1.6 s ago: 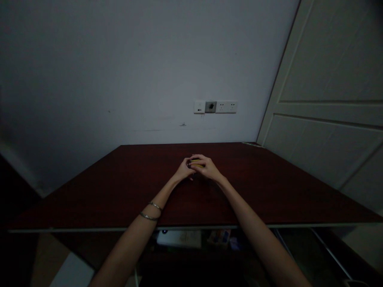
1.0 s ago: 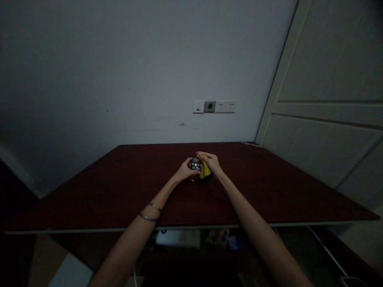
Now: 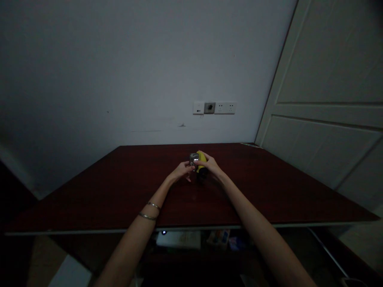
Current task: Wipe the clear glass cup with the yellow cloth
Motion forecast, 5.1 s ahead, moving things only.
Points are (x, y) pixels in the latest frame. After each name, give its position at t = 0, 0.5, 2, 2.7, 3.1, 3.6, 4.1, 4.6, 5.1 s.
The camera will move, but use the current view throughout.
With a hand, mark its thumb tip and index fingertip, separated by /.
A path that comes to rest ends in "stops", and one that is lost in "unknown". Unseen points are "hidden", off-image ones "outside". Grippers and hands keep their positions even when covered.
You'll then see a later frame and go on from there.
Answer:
left hand: (195, 167)/(196, 164) (198, 171)/(194, 156) (199, 171)/(195, 157) (199, 170)/(195, 158) (199, 169)/(196, 159) (198, 167)/(195, 160) (199, 169)/(195, 160) (199, 173)/(196, 161) (200, 174)/(197, 160)
right hand: (196, 161)/(197, 151) (196, 159)/(193, 158) (196, 159)/(192, 157) (199, 156)/(195, 154) (200, 156)/(196, 155) (197, 158)/(193, 156) stops

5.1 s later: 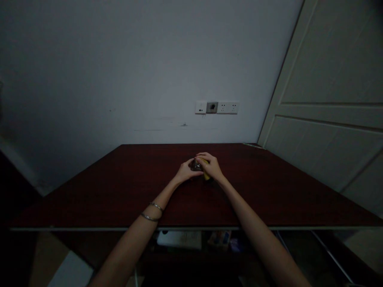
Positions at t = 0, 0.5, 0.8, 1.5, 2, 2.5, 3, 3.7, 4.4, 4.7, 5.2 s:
yellow cloth: (205, 171) (204, 166) (202, 164) (206, 165) (204, 166) (203, 167) (204, 168) (201, 168) (204, 166) (206, 169) (206, 169)
left hand: (202, 174)/(199, 160) (198, 163)/(198, 162) (196, 161)/(196, 166) (200, 170)/(195, 158) (200, 171)/(195, 157) (201, 171)/(195, 157) (200, 170)/(194, 156) (198, 169)/(192, 156) (200, 173)/(195, 156) unknown
right hand: (198, 159)/(195, 159) (202, 156)/(198, 151) (195, 169)/(197, 150) (200, 156)/(200, 154) (198, 158)/(197, 156) (202, 155)/(198, 152) (198, 161)/(193, 158) (195, 165)/(190, 162) (198, 161)/(196, 159) stops

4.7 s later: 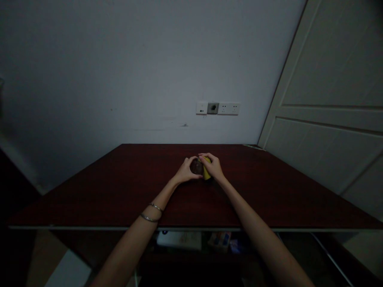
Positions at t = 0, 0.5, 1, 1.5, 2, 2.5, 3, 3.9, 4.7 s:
right hand: (201, 158)/(200, 158) (200, 159)/(198, 159) (198, 161)/(196, 161) (200, 158)/(199, 158) (204, 155)/(202, 155) (198, 169)/(198, 150) (198, 164)/(200, 150) (203, 155)/(201, 150) (199, 159)/(197, 155)

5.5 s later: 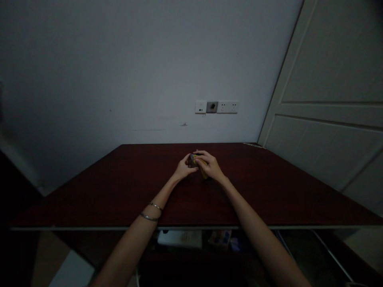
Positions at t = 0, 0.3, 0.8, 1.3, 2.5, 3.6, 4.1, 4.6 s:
yellow cloth: (203, 167) (203, 165) (203, 168) (204, 165) (198, 163) (208, 160) (208, 162) (205, 163)
left hand: (199, 168)/(195, 155) (200, 171)/(195, 155) (199, 168)/(198, 159) (197, 161)/(193, 156) (190, 155)/(195, 158) (191, 155)/(197, 156) (190, 154)/(194, 159) (187, 154)/(199, 161)
right hand: (198, 160)/(194, 159) (200, 154)/(195, 153) (197, 161)/(192, 159) (206, 152)/(203, 151) (197, 170)/(197, 151) (202, 159)/(204, 149) (203, 158)/(203, 152) (201, 159)/(201, 151)

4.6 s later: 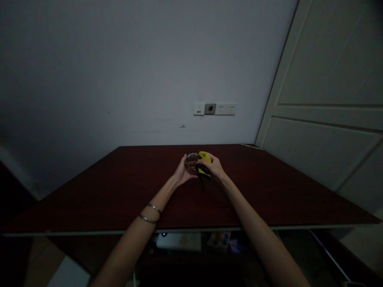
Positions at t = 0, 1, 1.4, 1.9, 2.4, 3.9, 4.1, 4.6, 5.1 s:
yellow cloth: (204, 164) (212, 162) (201, 158) (191, 163) (199, 161) (193, 173) (188, 175) (196, 154) (190, 166)
right hand: (200, 161)/(200, 153) (214, 152)/(210, 153) (200, 160)/(197, 152) (197, 166)/(187, 159) (204, 166)/(196, 158) (196, 177)/(191, 172) (192, 179)/(187, 173) (200, 162)/(192, 153) (192, 171)/(184, 166)

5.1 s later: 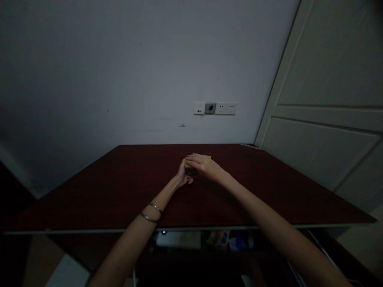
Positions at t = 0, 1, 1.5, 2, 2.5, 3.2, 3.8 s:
clear glass cup: (191, 169) (191, 161) (190, 158) (190, 156) (190, 155) (196, 162) (193, 160)
yellow cloth: (190, 165) (201, 157) (199, 156) (189, 162) (188, 159) (197, 151) (202, 153)
left hand: (185, 159)/(195, 167) (187, 156)/(196, 160) (188, 156)/(192, 155) unknown
right hand: (192, 170)/(184, 165) (201, 154)/(196, 151) (202, 159)/(197, 153) (192, 165)/(187, 162) (190, 163)/(186, 160) (200, 151)/(192, 151) (203, 152)/(196, 151)

